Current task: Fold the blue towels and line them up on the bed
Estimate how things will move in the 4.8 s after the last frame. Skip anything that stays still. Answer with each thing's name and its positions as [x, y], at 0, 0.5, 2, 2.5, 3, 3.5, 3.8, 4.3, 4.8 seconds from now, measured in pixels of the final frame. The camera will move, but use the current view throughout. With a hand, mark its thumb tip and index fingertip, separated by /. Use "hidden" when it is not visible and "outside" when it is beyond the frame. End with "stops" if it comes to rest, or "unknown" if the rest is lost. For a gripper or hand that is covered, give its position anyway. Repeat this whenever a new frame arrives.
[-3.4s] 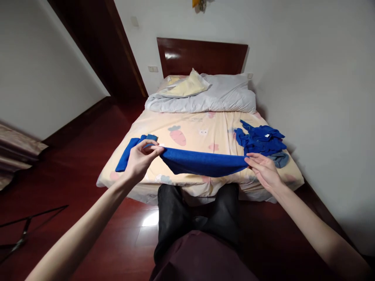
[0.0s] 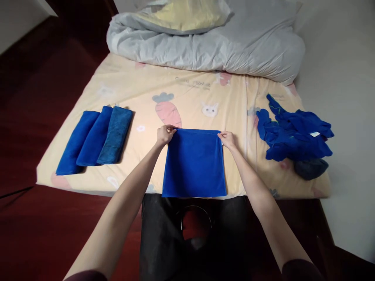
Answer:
blue towel: [195, 162] [195, 159] [194, 154] [196, 154] [195, 158] [195, 158] [195, 158] [196, 158] [195, 163]
left hand: [175, 130]/[175, 128] [171, 126]/[172, 126] [190, 144]/[188, 132] [190, 167]/[188, 153] [175, 194]/[172, 178] unknown
right hand: [217, 134]/[218, 136] [220, 129]/[220, 131] [203, 145]/[206, 134] [199, 166]/[202, 152] [212, 189]/[216, 174] [232, 206]/[230, 194] [222, 205]/[224, 191] [222, 194]/[223, 181] [221, 197]/[220, 188]

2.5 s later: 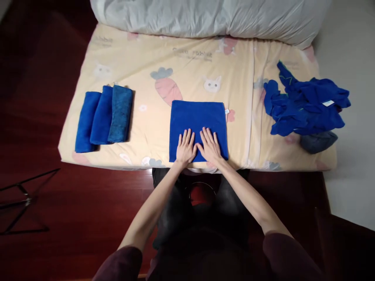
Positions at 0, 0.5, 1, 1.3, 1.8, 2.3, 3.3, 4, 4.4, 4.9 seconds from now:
blue towel: [199, 130] [199, 134] [199, 134] [199, 134] [199, 134] [198, 139] stops
left hand: [194, 142]/[191, 130] [181, 167]/[178, 153] unknown
right hand: [202, 141]/[205, 128] [216, 162]/[219, 149] [234, 176]/[233, 166] [225, 175]/[227, 164] [225, 166]/[226, 155] [224, 169]/[223, 162] [226, 163]/[218, 156] [228, 156]/[232, 161] [227, 155]/[228, 160] [226, 154]/[227, 159]

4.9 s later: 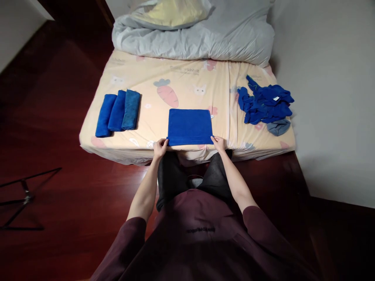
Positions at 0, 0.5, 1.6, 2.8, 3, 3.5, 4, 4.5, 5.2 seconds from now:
left hand: [168, 140]/[168, 142] [169, 140]/[168, 142] [174, 141]/[178, 138] [171, 141]/[169, 144] unknown
right hand: [211, 136]/[213, 142] [210, 136]/[212, 141] [208, 142]/[203, 136] [209, 139]/[210, 140] [209, 138]/[212, 141] [209, 141]/[212, 139] [211, 138]/[212, 138] [210, 138]/[212, 139] [211, 142]/[208, 137]

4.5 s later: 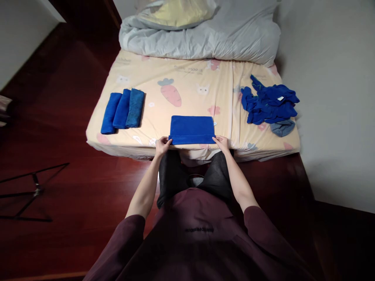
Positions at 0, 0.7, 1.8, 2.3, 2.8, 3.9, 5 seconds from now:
left hand: [172, 139]/[169, 140] [176, 144]/[177, 136] [174, 145]/[179, 140] [173, 140]/[173, 137] [171, 138]/[170, 137] [171, 136]/[170, 137] [178, 147]/[180, 136]
right hand: [212, 137]/[214, 138] [213, 141]/[210, 136] [213, 144]/[208, 139] [210, 139]/[209, 135] [211, 139]/[212, 139] [211, 137]/[217, 141] [208, 144]/[205, 137]

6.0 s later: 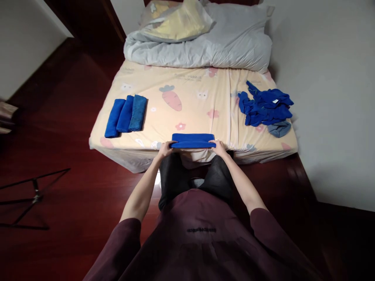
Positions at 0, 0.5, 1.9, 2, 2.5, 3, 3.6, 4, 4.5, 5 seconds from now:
blue towel: [193, 140] [193, 140] [193, 140] [193, 140] [194, 140] [191, 139] [189, 135] [191, 131] [158, 122] [129, 106]
left hand: [173, 149]/[178, 144] [174, 142]/[173, 141] [173, 139]/[171, 141] [172, 139]/[170, 141] [165, 145]/[164, 146] [179, 139]/[180, 141] [176, 130]/[173, 129] [183, 121]/[180, 115] [165, 132]/[157, 116] [153, 126]/[147, 122]
right hand: [213, 148]/[208, 142] [212, 142]/[212, 142] [211, 138]/[214, 142] [211, 138]/[215, 142] [215, 137]/[215, 134] [203, 139]/[203, 133] [199, 138]/[201, 132] [182, 128]/[184, 110] [149, 118]/[155, 117] [111, 105]/[121, 104]

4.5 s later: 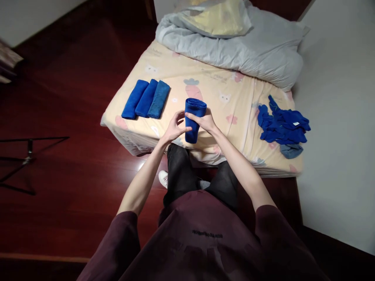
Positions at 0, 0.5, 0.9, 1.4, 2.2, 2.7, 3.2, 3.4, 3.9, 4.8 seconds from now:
blue towel: [194, 119] [168, 98] [169, 102] [169, 101] [167, 95] [173, 100] [171, 104] stops
blue towel: hidden hidden hidden hidden hidden hidden [276, 129] [278, 128] [235, 153] [244, 154]
left hand: [192, 129]/[187, 111] [176, 119]/[169, 113] [174, 122]/[169, 116] [173, 119]/[168, 113] [173, 124]/[155, 108] [180, 122]/[183, 116] [193, 166]/[199, 159] [194, 184]/[199, 180] [219, 179]/[228, 174] [226, 180]/[223, 180]
right hand: [185, 113]/[188, 112] [150, 90]/[157, 90] [153, 99]/[161, 96] [155, 98]/[162, 94] [168, 116]/[181, 101] [205, 180]/[202, 179] [255, 145]/[257, 140] [261, 136]/[261, 133] [229, 187]/[226, 184] [225, 178]/[222, 176]

